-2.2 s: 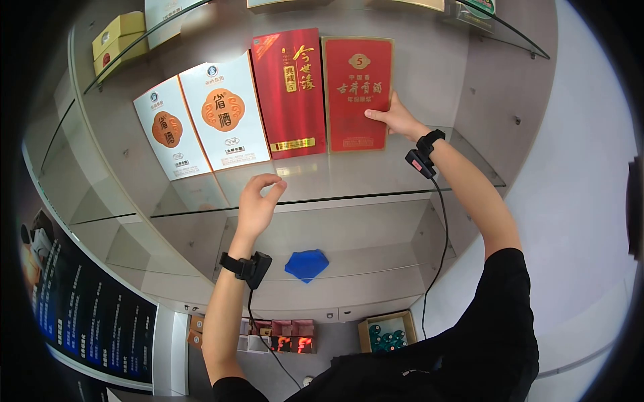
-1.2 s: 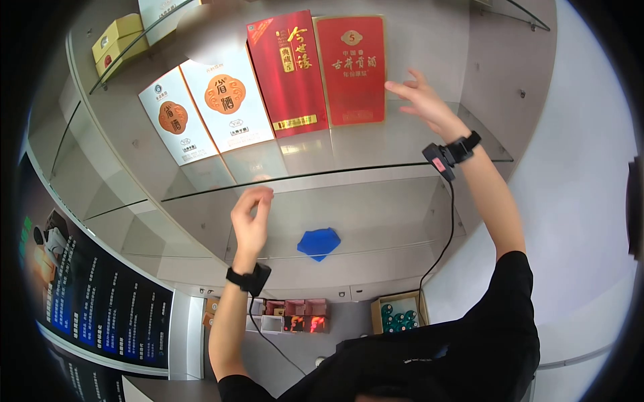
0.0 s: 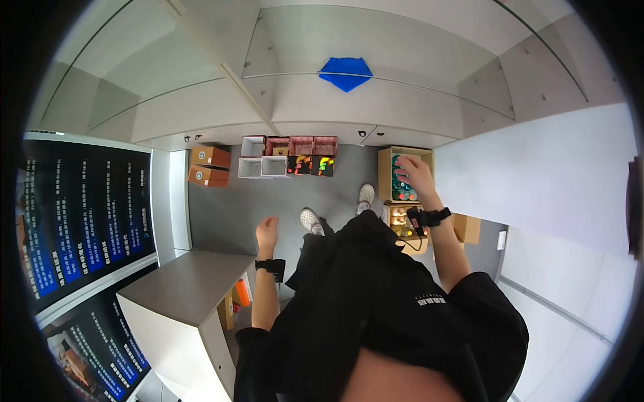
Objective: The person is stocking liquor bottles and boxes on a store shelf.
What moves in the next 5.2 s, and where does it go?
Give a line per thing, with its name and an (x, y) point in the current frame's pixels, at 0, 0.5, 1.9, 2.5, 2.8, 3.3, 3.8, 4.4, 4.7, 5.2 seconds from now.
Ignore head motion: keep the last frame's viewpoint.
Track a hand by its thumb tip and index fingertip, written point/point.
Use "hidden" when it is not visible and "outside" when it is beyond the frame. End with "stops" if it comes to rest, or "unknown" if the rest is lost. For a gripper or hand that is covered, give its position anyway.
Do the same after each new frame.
black Jinzhongzi liquor box: (323, 166) (323, 166) (323, 166) (327, 168) (331, 168) (369, 176) (433, 188) (443, 186) (473, 192) (516, 188)
left hand: (275, 218)/(275, 218) (291, 217)/(288, 215) (319, 181)/(331, 165) (323, 176)/(332, 157) (333, 175)/(338, 155) (364, 183)/(376, 151) (441, 204)/(460, 162) (466, 197)/(479, 153) (458, 178)/(465, 138) (458, 122)/(456, 96)
right hand: (402, 159)/(398, 158) (365, 200)/(361, 203) (342, 249)/(334, 247) (339, 247)/(333, 244) (351, 240)/(345, 238) (392, 212)/(391, 209) (437, 221)/(467, 196) (449, 224)/(479, 196) (478, 222)/(491, 204) (522, 212)/(525, 197)

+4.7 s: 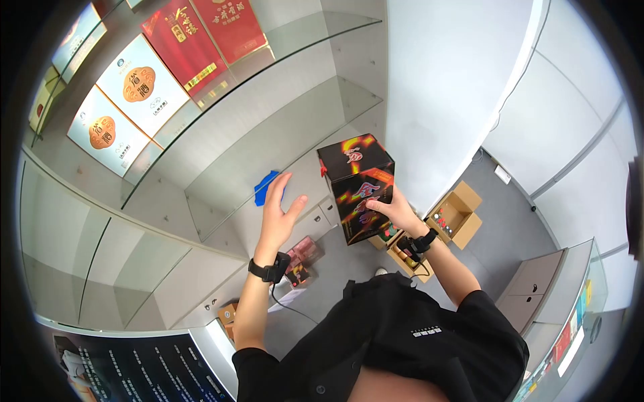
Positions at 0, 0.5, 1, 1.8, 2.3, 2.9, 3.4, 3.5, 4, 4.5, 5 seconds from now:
black Jinzhongzi liquor box: (359, 188) (371, 151) (367, 64) outside outside outside (275, 1) (275, 2) (274, 2) (281, 10) (281, 10)
left hand: (305, 199)/(290, 175) (266, 178)/(259, 165) (238, 94)/(238, 91) (241, 57)/(237, 60) (244, 57)/(241, 60) (249, 59)/(243, 64) (252, 60)/(244, 64) (252, 60)/(244, 64) (249, 64)/(245, 67) (264, 161)/(259, 161) (285, 278)/(282, 279)
right hand: (368, 202)/(373, 180) (382, 159)/(381, 148) (390, 65)/(381, 64) outside outside outside outside outside outside (315, 8)/(308, 17) (301, 150)/(300, 159)

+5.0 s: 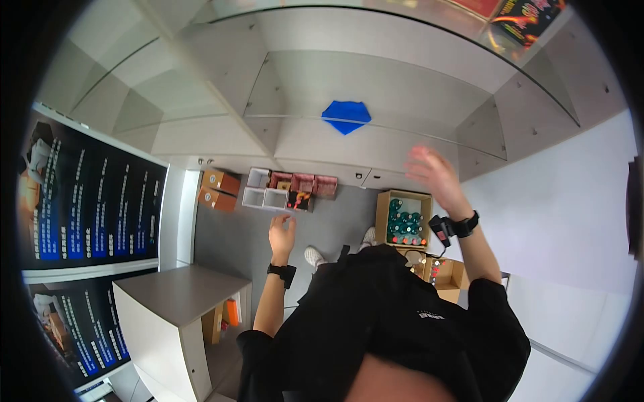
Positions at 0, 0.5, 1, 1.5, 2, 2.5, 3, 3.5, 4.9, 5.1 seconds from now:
black Jinzhongzi liquor box: (299, 201) (299, 201) (299, 201) (299, 201) (303, 201) (304, 200) (293, 206) (274, 196) (502, 195) (529, 194)
left hand: (292, 219)/(288, 217) (278, 252)/(273, 251) (301, 225)/(289, 229) (296, 206)/(286, 212) (302, 207)/(291, 206) (304, 207)/(299, 205) (292, 213)/(289, 216) (266, 205)/(266, 213) (489, 186)/(479, 170) (481, 168)/(473, 153)
right hand: (428, 150)/(414, 149) (332, 198)/(329, 204) (365, 241)/(360, 247) (374, 242)/(372, 249) (372, 241)/(368, 247) (369, 247)/(365, 251) (355, 240)/(351, 243) (324, 231)/(329, 219) (486, 219)/(496, 192) (529, 213)/(523, 190)

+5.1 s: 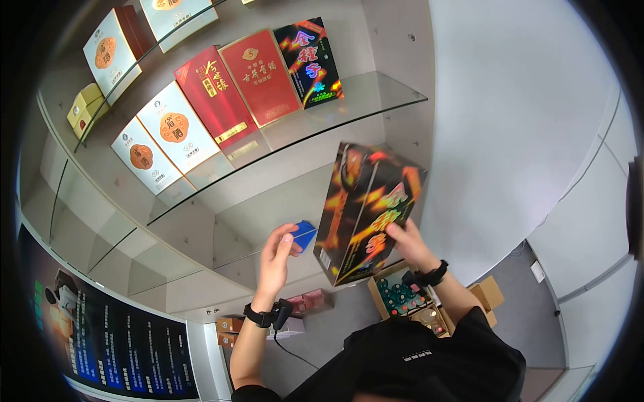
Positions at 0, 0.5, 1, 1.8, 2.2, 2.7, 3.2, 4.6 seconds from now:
black Jinzhongzi liquor box: (369, 213) (413, 78) (373, 57) (362, 53) (360, 53) (355, 53) (356, 52) (342, 57)
left hand: (287, 235)/(294, 226) (286, 217)/(284, 201) (278, 225)/(267, 208) (273, 247)/(264, 236) (273, 248)/(264, 239) (269, 252)/(259, 243) (269, 258)/(260, 249) (225, 371)/(226, 367)
right hand: (388, 224)/(381, 211) (428, 92)/(425, 79) (382, 54)/(383, 41) (368, 50)/(377, 50) (363, 49)/(369, 50) (359, 49)/(361, 51) (356, 49)/(364, 49) (285, 305)/(289, 302)

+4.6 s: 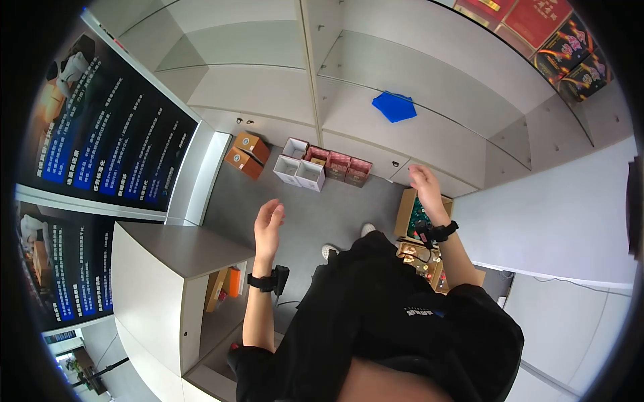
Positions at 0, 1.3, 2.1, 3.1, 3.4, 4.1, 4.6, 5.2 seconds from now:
white open-top Guoyuan liquor box: (311, 176) (311, 176) (314, 178) (259, 131) (238, 113) (207, 52) outside outside
left hand: (280, 207)/(278, 200) (271, 169)/(273, 171) (259, 197)/(260, 198) (217, 148)/(211, 131) (212, 151)/(197, 115) (185, 103)/(173, 65) (147, 11)/(151, 1) outside
right hand: (413, 170)/(410, 168) (314, 183)/(321, 177) (313, 183)/(317, 184) (258, 137)/(260, 130) (236, 116)/(237, 104) (172, 40)/(176, 19) (222, 29)/(229, 7) (255, 32)/(264, 19)

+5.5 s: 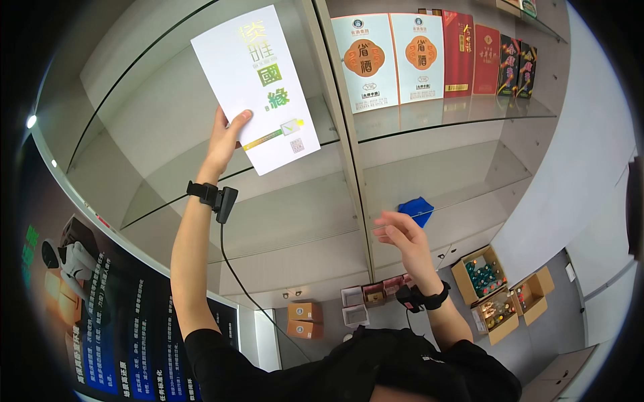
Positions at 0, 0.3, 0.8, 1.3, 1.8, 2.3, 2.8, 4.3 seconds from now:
white open-top Guoyuan liquor box: (259, 90) (269, 86) (283, 80) (286, 74) (287, 71) (287, 70) (301, 116) hidden
left hand: (249, 110)/(234, 102) (258, 104)/(245, 97) (277, 101)/(262, 95) (285, 91)/(271, 91) (288, 88)/(275, 86) (289, 87)/(265, 80) (329, 261)/(316, 245) (331, 351)/(332, 351)
right hand: (389, 227)/(383, 214) (379, 233)/(374, 221) (371, 234)/(366, 226) (377, 230)/(372, 225) (387, 231)/(381, 228) (398, 238)/(391, 234) (385, 257)/(379, 258) (364, 327)/(365, 319)

